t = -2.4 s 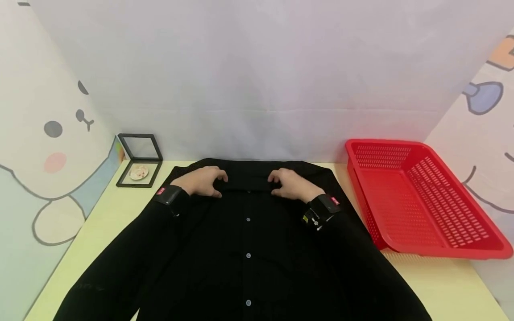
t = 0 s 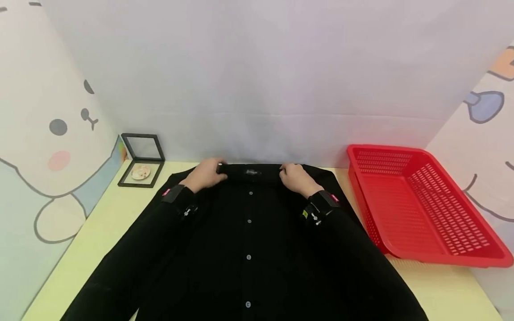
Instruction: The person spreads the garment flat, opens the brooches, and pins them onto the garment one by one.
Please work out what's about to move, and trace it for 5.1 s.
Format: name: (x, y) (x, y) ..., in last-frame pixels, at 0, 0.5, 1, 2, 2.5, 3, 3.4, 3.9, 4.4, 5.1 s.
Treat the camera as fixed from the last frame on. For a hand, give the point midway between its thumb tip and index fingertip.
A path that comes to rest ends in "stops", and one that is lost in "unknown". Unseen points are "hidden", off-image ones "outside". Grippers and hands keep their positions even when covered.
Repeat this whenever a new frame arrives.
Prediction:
left hand: (231, 170) (243, 176) (245, 174) (247, 177) (243, 176) (246, 190) (232, 195) (212, 200) (216, 202) (209, 197)
right hand: (283, 169) (275, 173) (273, 180) (264, 182) (266, 187) (267, 190) (287, 191) (296, 202) (297, 196) (300, 193)

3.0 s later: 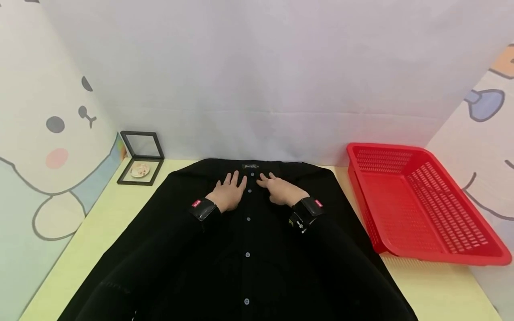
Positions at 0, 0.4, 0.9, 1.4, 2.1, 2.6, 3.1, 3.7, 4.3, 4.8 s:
left hand: (245, 188) (231, 194) (211, 199) (215, 200) (208, 195) (204, 186) (198, 181) (203, 185) (175, 232) (164, 197)
right hand: (267, 188) (287, 189) (295, 200) (296, 195) (299, 191) (304, 183) (313, 181) (311, 185) (322, 229) (319, 231)

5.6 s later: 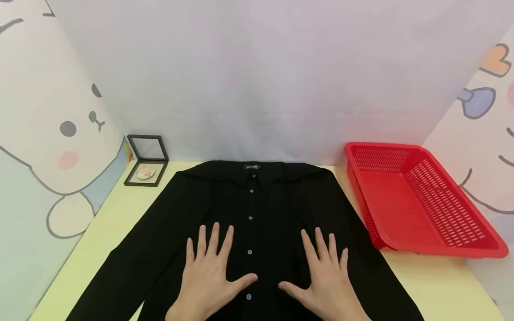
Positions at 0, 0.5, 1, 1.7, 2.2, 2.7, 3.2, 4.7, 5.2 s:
left hand: (245, 249) (243, 263) unknown

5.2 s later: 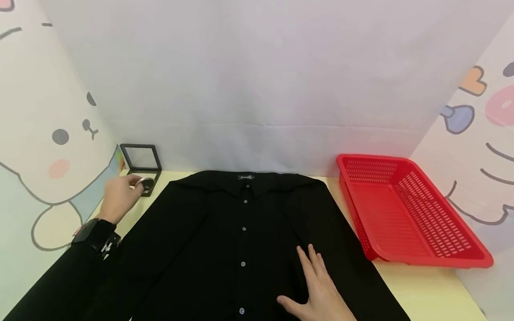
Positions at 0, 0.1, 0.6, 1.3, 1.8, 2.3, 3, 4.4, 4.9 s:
round pin brooch: (145, 185) (150, 187) (178, 213) (242, 233) (257, 225) (263, 219) (261, 220) stops
left hand: (147, 181) (151, 185) (179, 211) (241, 230) (256, 218) (265, 218) (258, 214) (261, 217) (262, 217)
right hand: (290, 267) (289, 268) (279, 266) (263, 244) (264, 223) (270, 215) (270, 217) (265, 220) (265, 221)

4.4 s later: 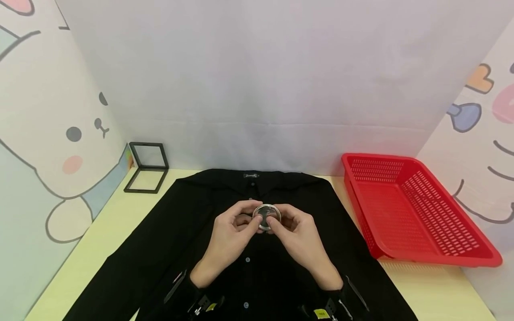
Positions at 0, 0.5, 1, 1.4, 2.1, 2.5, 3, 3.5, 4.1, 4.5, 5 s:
round pin brooch: (267, 218) (266, 218) (267, 219) (267, 220) (267, 221) (265, 220) (264, 220) (261, 222) (242, 217) (216, 216) (199, 222)
left hand: (265, 212) (266, 212) (266, 213) (267, 214) (267, 216) (266, 215) (267, 215) (268, 217) (251, 219) (225, 217) (207, 222)
right hand: (269, 215) (269, 216) (268, 216) (268, 216) (267, 218) (266, 219) (265, 219) (266, 219) (271, 221) (285, 226) (294, 223)

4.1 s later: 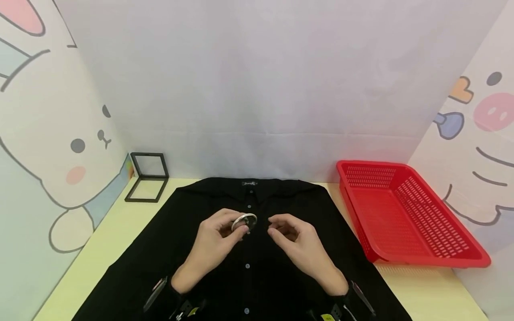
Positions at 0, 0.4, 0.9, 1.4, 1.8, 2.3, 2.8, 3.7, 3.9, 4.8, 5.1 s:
round pin brooch: (244, 223) (219, 222) (202, 228) (194, 213) (209, 206) (216, 210) (216, 211) (221, 209) (223, 209) stops
left hand: (252, 224) (228, 223) (209, 228) (202, 212) (216, 204) (223, 208) (223, 209) (228, 208) stops
right hand: (272, 226) (285, 230) (294, 227) (273, 214) (247, 206) (236, 205) (231, 211) stops

